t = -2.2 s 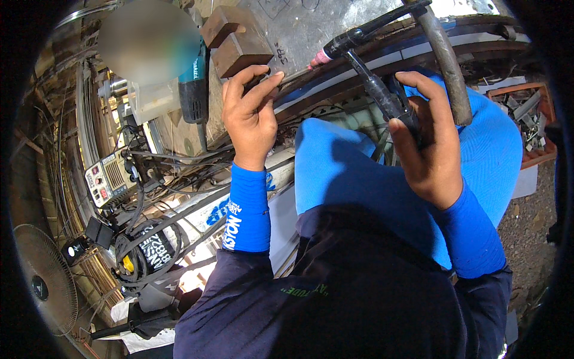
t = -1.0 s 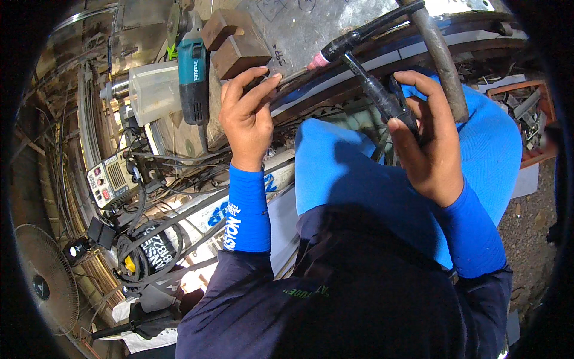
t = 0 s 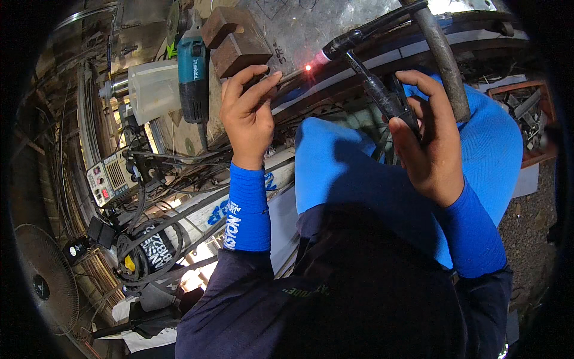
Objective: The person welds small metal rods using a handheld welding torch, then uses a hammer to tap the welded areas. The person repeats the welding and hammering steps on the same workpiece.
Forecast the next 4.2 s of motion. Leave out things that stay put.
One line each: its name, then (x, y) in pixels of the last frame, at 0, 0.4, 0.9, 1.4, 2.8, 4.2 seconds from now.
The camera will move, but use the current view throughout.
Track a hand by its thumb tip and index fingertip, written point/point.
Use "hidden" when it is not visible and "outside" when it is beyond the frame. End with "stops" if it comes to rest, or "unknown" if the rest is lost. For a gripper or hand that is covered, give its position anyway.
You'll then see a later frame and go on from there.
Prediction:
black welding torch with pink nozzle: (370, 78) (369, 80) (368, 80) (371, 78) (508, 211) (504, 210)
small metal rod: (291, 76) (290, 77) (291, 76) (290, 77) (258, 134) hidden
left hand: (267, 95)/(277, 75) (268, 95)/(277, 74) (268, 94)/(277, 74) (267, 93)/(275, 74) (257, 147)/(251, 136) outside
right hand: (390, 120)/(401, 74) (394, 121)/(398, 78) (394, 123)/(395, 81) (394, 118)/(401, 74) (509, 194)/(505, 189) (500, 199)/(498, 197)

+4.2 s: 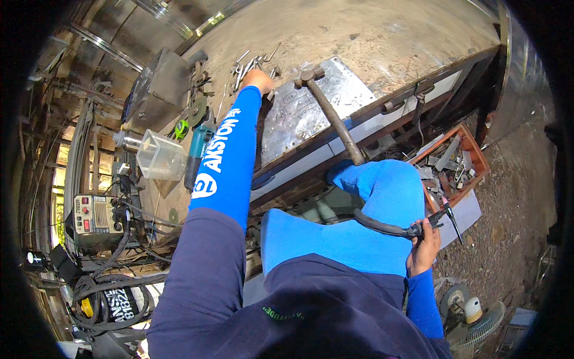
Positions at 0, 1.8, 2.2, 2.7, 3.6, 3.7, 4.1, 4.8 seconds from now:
black welding torch with pink nozzle: (430, 222) (414, 235) stops
ball-peen hammer: (331, 113) (331, 113) (331, 113) (331, 113) (331, 113) (331, 113) (342, 91) (230, 148)
small metal rod: hidden (275, 227) (298, 245) (294, 233) (242, 152) (249, 153) (253, 146) (254, 146)
left hand: (268, 83)/(260, 82) (268, 221)/(280, 209) (294, 248)/(304, 248) (294, 243)/(298, 232) (254, 158)/(251, 153) stops
right hand: (427, 220)/(426, 220) (275, 240)/(270, 229) (293, 239)/(299, 235) (292, 236)/(300, 234) (237, 151)/(247, 143) (248, 148)/(254, 136) (341, 92)/(354, 83) (255, 153)/(224, 132)

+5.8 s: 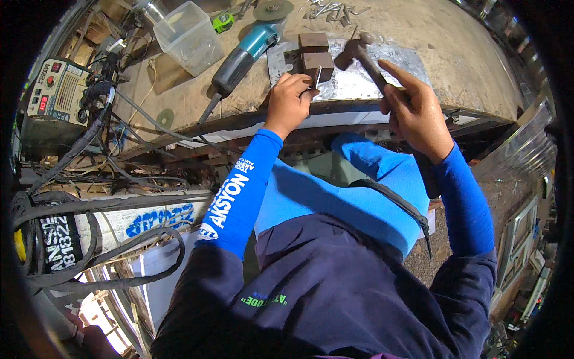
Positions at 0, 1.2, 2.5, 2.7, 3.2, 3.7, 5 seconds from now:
black welding torch with pink nozzle: (420, 219) (420, 226) (382, 114) (382, 108) (395, 109) (378, 116) (374, 117)
ball-peen hammer: (386, 88) (433, 104) stops
small metal rod: (317, 78) (320, 81) (315, 92) (311, 96) (308, 95) (313, 95) (313, 96)
left hand: (316, 91)/(311, 86) (308, 92)/(313, 84) (287, 99)/(310, 88) (286, 103)/(310, 91) (286, 103)/(307, 92) (291, 103)/(312, 93) (292, 102)/(312, 93)
right hand: (388, 90)/(379, 69) (429, 213)/(434, 220) (372, 137)/(394, 115) (380, 133)/(399, 112) (397, 131)/(408, 115) (382, 139)/(390, 120) (379, 138)/(385, 120)

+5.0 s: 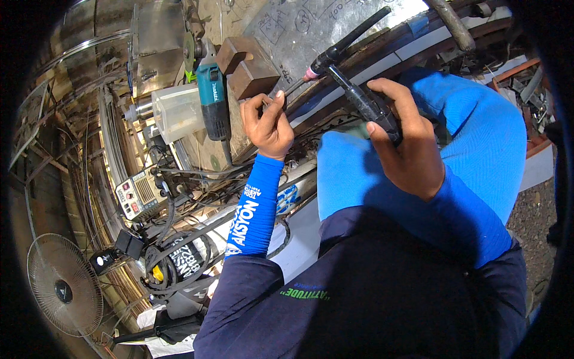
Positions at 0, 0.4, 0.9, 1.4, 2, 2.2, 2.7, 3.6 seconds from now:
right hand: (375, 121)/(374, 85) (375, 118)/(378, 83) (377, 120)/(377, 84) (373, 120)/(369, 86) (377, 116)/(378, 78) (377, 115)/(378, 76) (374, 117)/(373, 82) (379, 115)/(380, 75)

